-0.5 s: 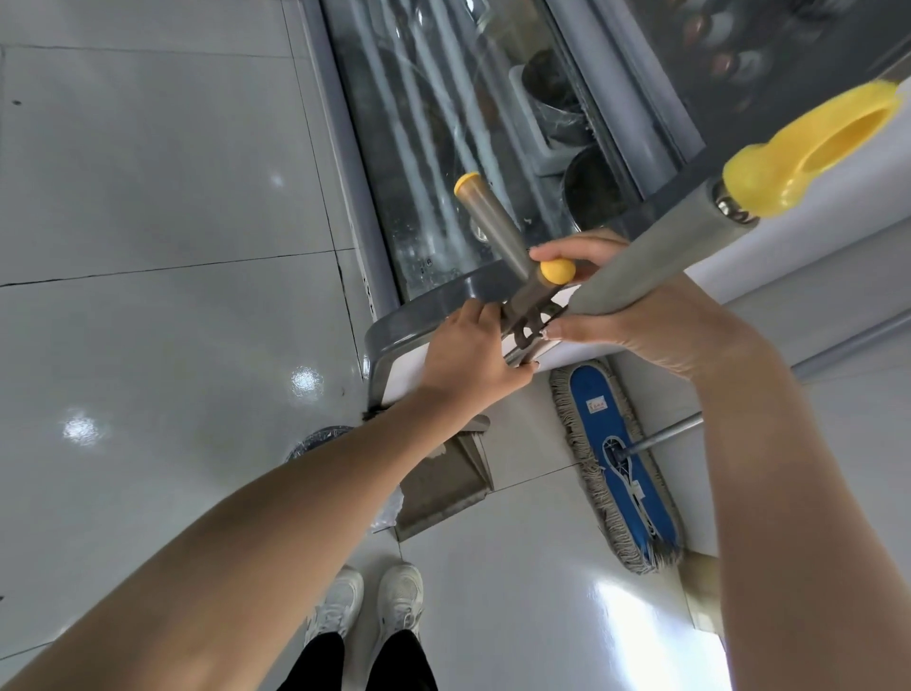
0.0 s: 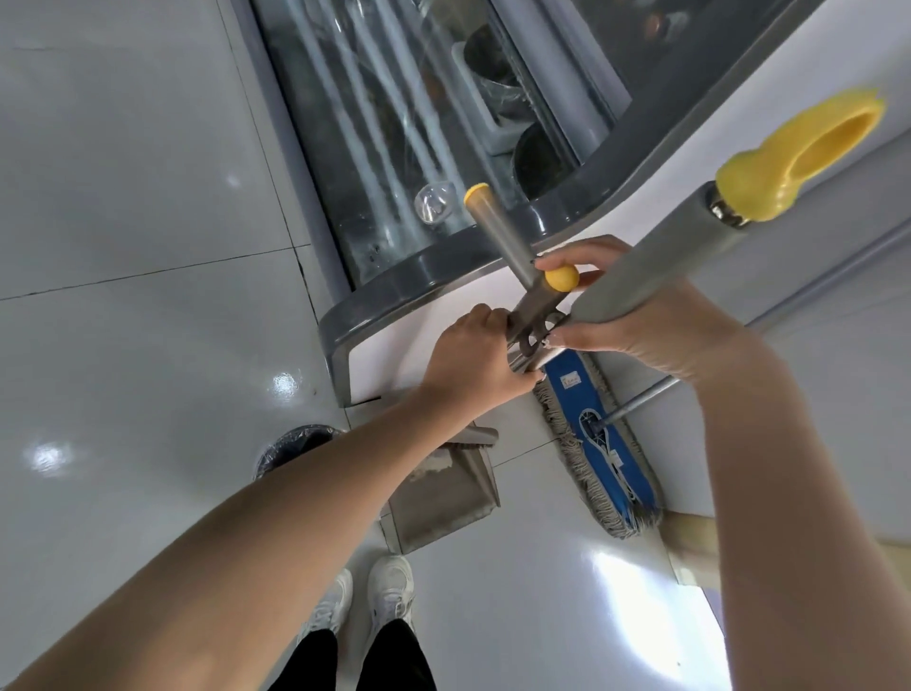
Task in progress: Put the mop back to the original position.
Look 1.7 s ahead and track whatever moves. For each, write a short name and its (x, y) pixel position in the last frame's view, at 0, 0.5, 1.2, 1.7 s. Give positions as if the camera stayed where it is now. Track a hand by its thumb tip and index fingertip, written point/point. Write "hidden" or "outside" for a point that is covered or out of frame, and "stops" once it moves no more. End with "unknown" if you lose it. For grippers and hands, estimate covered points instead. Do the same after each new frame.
grey and yellow broom and dustpan set: (538, 335) (579, 362) (574, 366) (568, 358)
left hand: (535, 367)/(501, 333) (557, 394)/(528, 359) (556, 397)/(525, 366) (547, 399)/(522, 366)

